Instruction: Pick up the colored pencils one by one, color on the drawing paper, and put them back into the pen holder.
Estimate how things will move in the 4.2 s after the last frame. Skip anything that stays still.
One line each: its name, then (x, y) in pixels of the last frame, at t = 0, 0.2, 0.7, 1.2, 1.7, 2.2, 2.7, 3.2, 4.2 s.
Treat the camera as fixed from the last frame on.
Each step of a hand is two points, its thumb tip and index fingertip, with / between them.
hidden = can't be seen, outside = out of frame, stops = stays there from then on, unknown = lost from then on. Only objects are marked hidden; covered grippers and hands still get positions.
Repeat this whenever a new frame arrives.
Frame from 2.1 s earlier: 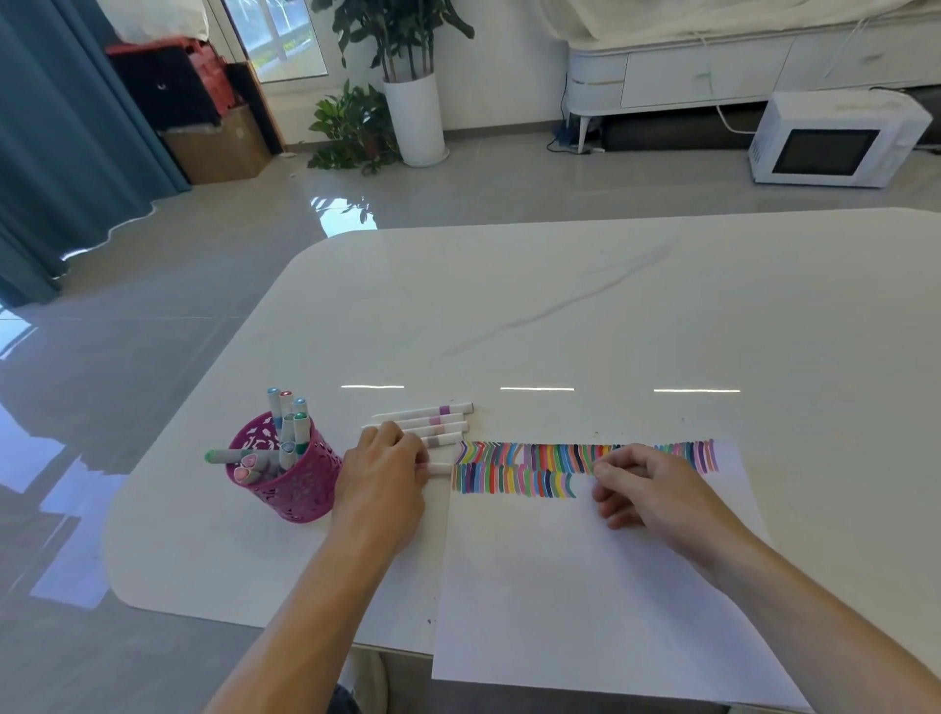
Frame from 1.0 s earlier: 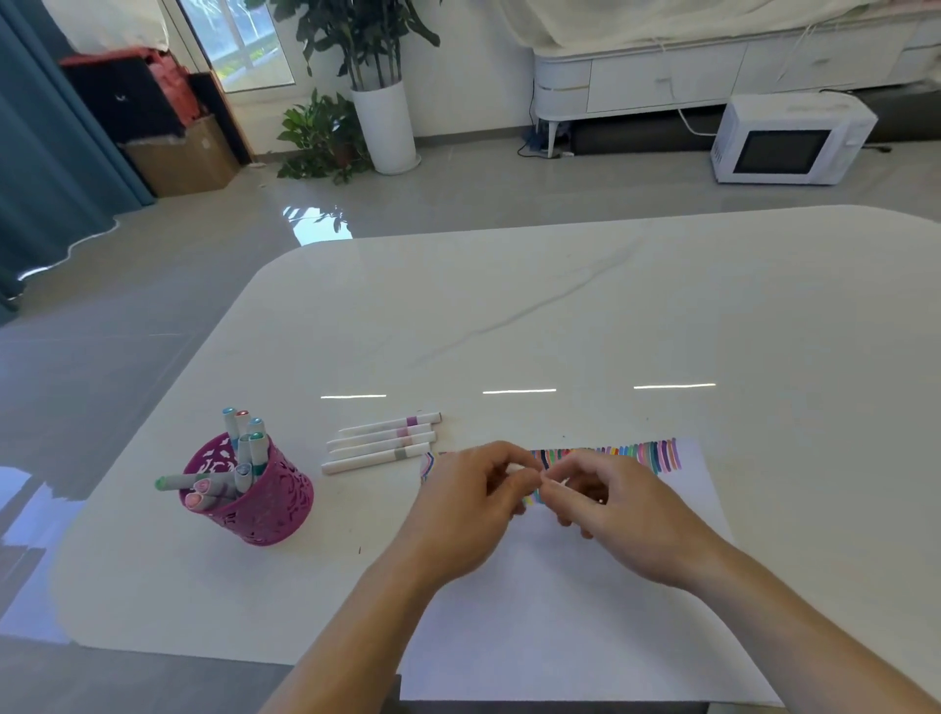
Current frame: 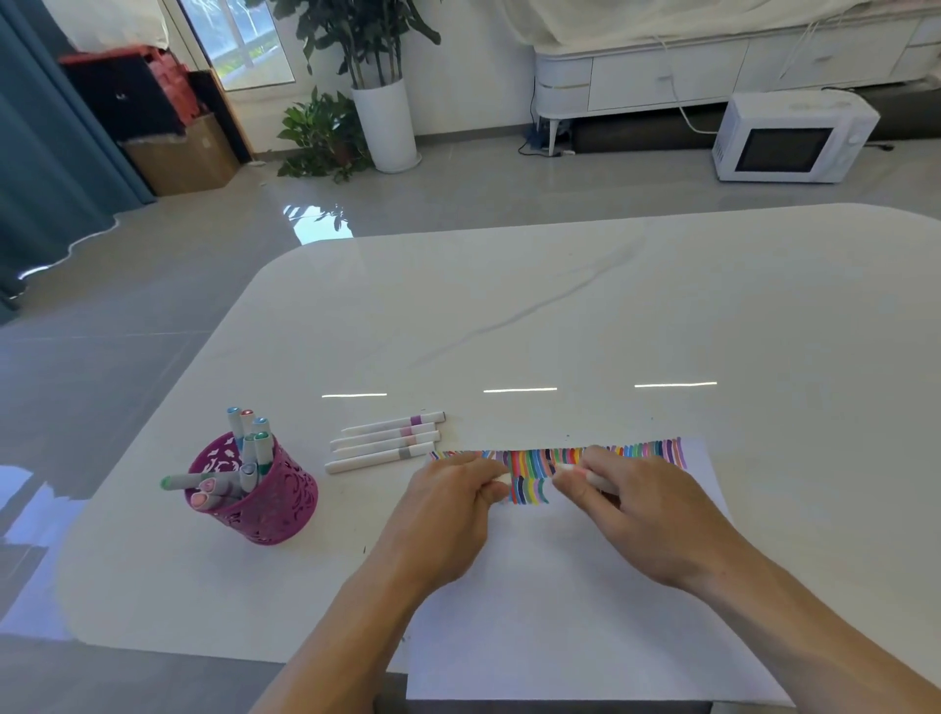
white marker with salmon-pink band: (591, 477) (578, 460) (582, 475) (607, 483) (601, 489) (609, 491) (621, 475) (605, 420) (576, 443)
left hand: (500, 472)/(506, 477) (514, 484)/(525, 480) (523, 510)/(536, 500) (522, 513)/(530, 508) (521, 511)/(533, 504) (521, 511)/(533, 502) (520, 512)/(533, 499) (510, 466)/(528, 460) (506, 462)/(538, 473)
right hand: (564, 470)/(608, 504) (579, 453)/(563, 463) (599, 467)/(563, 436) (569, 476)/(580, 473) (559, 479)/(586, 489) (562, 491)/(593, 499) (580, 472)/(596, 475) (591, 415)/(581, 432) (564, 444)/(559, 448)

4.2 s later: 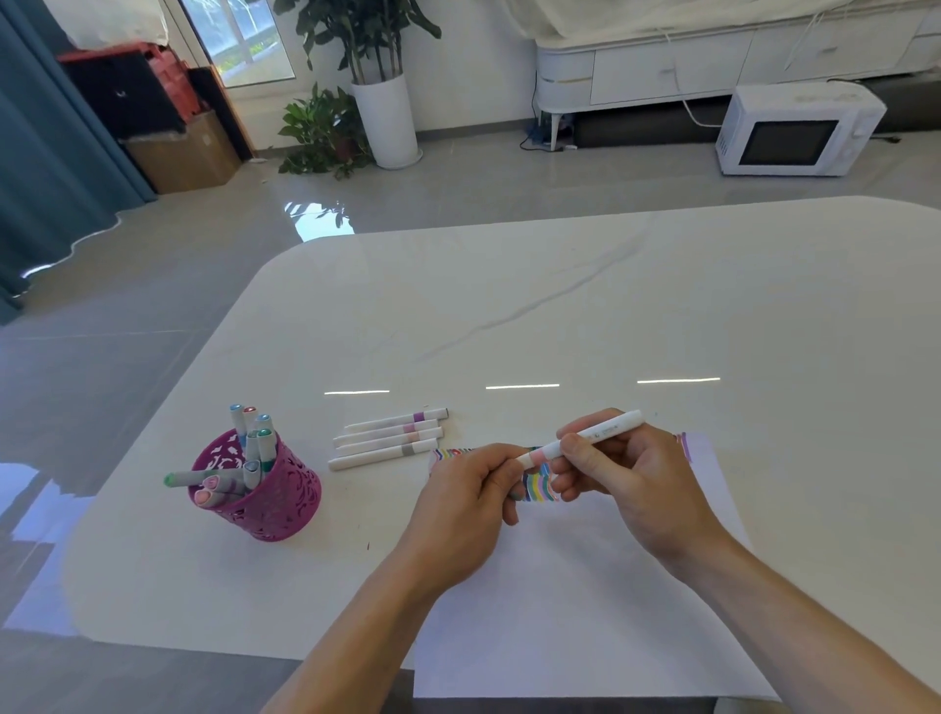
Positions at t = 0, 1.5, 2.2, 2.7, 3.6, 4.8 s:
white marker with salmon-pink band: (581, 439) (248, 407) (250, 441) hidden hidden hidden
white marker with gray band: (384, 455) (384, 455) (384, 455) (384, 455) (412, 455) (539, 454)
left hand: (510, 458)/(542, 469) (232, 390)/(252, 360) (266, 438)/(269, 424) (366, 448)/(381, 429) (405, 455)/(409, 455) (544, 459)/(531, 436)
right hand: (569, 440)/(563, 444) (584, 471)/(578, 470) (584, 473)/(575, 474) (586, 475)/(575, 480) (588, 472)/(579, 477) (552, 462)/(554, 488)

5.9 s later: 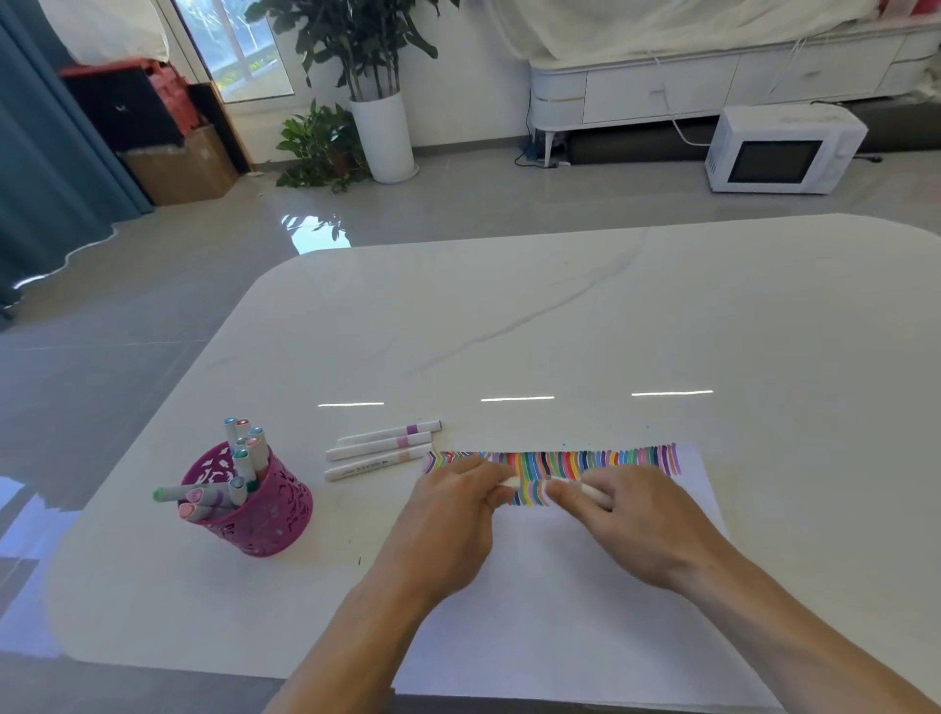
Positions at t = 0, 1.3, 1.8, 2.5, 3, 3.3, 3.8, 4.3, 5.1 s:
white marker with gray band: (588, 492) (607, 484) (596, 493) (602, 495) (619, 470) (605, 432) (573, 449) (572, 452) (550, 447)
left hand: (502, 480)/(520, 480) (524, 526)/(539, 512) (523, 528)/(536, 511) (521, 526)/(535, 510) (517, 517)/(529, 500) (508, 475)/(523, 460) (510, 479)/(538, 470) (507, 474)/(517, 510) (499, 464)/(514, 455)
right hand: (549, 478)/(623, 510) (575, 469)/(564, 478) (559, 484)/(583, 494) (566, 498)/(594, 505) (574, 472)/(592, 473) (583, 427)/(572, 446) (559, 444)/(561, 459) (555, 451)/(557, 466) (546, 458)/(547, 453)

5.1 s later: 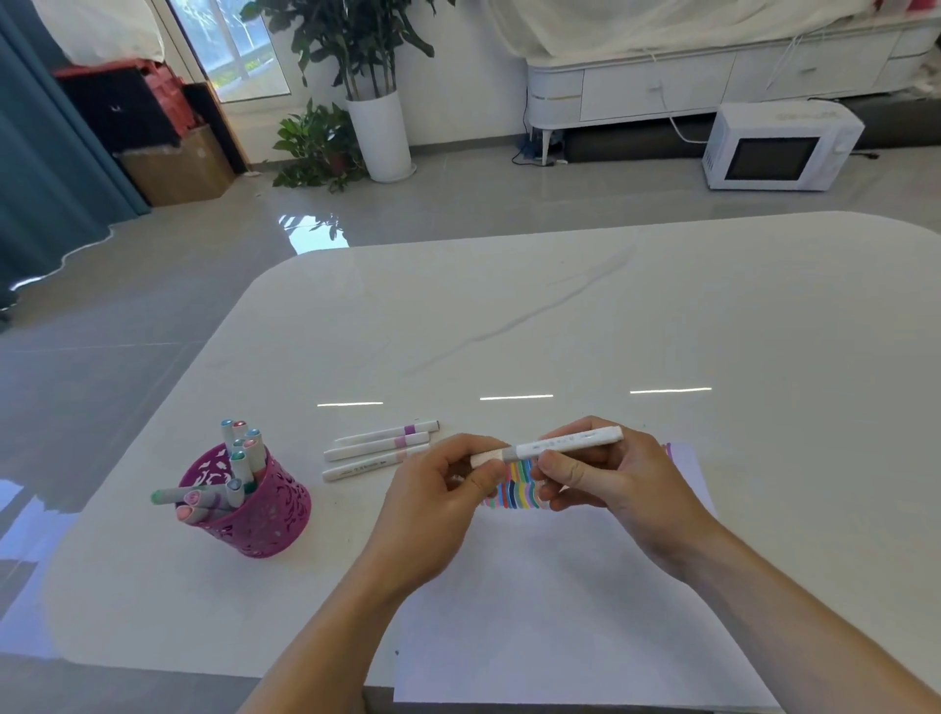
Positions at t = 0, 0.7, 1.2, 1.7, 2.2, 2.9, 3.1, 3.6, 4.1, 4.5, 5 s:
white marker with gray band: (547, 446) (310, 411) (248, 416) (251, 450) (255, 450) (255, 450) (255, 450) (255, 450) (255, 450) hidden hidden
white marker with pale peach band: (375, 462) (375, 462) (375, 462) (375, 462) (375, 462) (393, 491) (394, 479) (449, 461) (520, 480) (568, 505) (560, 503)
left hand: (496, 464)/(511, 454) (315, 398)/(324, 379) (250, 409)/(257, 379) (259, 446)/(261, 431) (376, 458)/(383, 441) (383, 479)/(391, 468) (380, 475)/(385, 470) (446, 455)/(448, 420) (517, 475)/(525, 445) (545, 497)/(547, 490) (535, 488)/(549, 497)
right hand: (544, 457)/(544, 453) (549, 490)/(556, 479) (546, 487)/(552, 480) (547, 488)/(550, 483) (550, 489)/(556, 490) (545, 488)/(558, 487) (545, 487)/(558, 487) (541, 488)/(546, 485) (523, 499)/(530, 487) (538, 510)/(546, 509) (535, 508)/(580, 539)

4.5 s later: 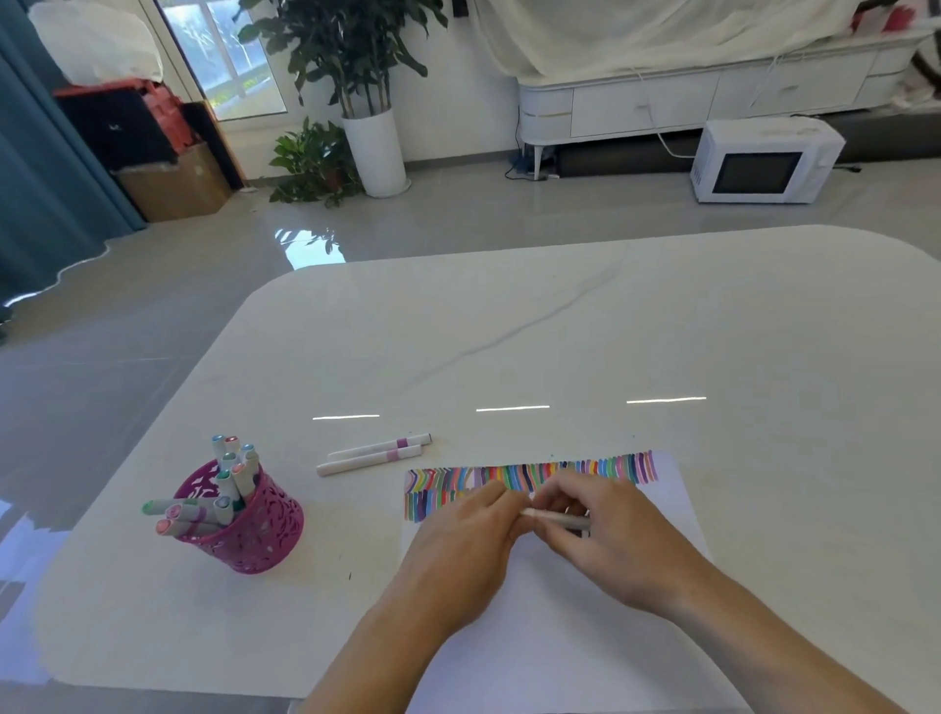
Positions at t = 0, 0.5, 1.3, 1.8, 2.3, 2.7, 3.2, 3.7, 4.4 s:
white marker with pale peach band: (556, 517) (546, 515) (564, 467) (547, 501) (585, 496) (575, 504) (573, 509) (582, 506) (581, 467)
left hand: (534, 508)/(536, 502) (523, 500)/(537, 508) (520, 538)/(527, 521) (521, 548)/(527, 526) (520, 544)/(523, 527) (518, 545)/(523, 526) (519, 543)/(524, 525) (518, 546)/(521, 526) (515, 516)/(519, 496)
right hand: (528, 521)/(535, 520) (524, 519)/(568, 551) (575, 465)/(547, 463) (548, 499)/(538, 478) (547, 490)/(566, 489) (547, 497)/(569, 504) (539, 499)/(567, 510) (558, 510)/(580, 512) (547, 469)/(555, 471)

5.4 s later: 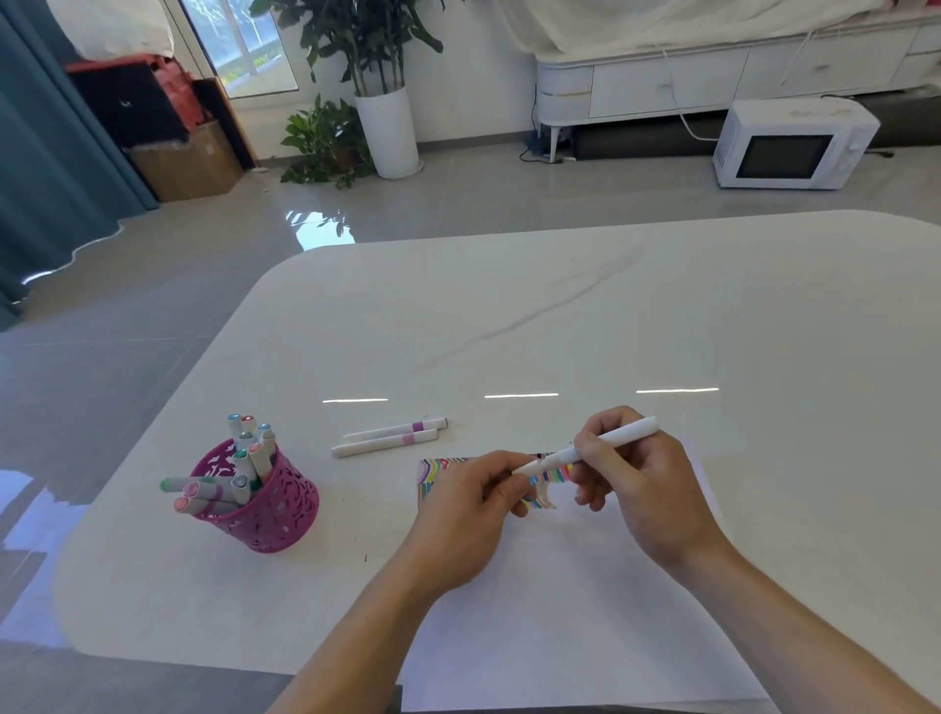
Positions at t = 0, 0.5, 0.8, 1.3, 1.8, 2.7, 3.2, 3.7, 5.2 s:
white marker with pale peach band: (588, 446) (581, 448) (575, 455) (527, 436) (330, 411) (248, 441) (261, 458) stops
white marker with lilac-pink band: (385, 442) (385, 442) (385, 442) (385, 442) (385, 442) (385, 442) (385, 442) (385, 442) (408, 436)
left hand: (519, 477)/(542, 469) (512, 468)/(533, 478) (517, 472)/(527, 492) (487, 442)/(494, 442) (329, 392)/(338, 375) (266, 430)/(267, 411) (286, 443)/(288, 428) (380, 460)/(393, 434) (396, 441)/(406, 434)
right hand: (581, 436)/(583, 451) (565, 441)/(562, 457) (562, 446)/(562, 464) (566, 437)/(568, 443) (594, 462)/(585, 456) (586, 466)/(577, 458) (585, 468)/(576, 462) (581, 470)/(574, 465) (576, 476)/(568, 472)

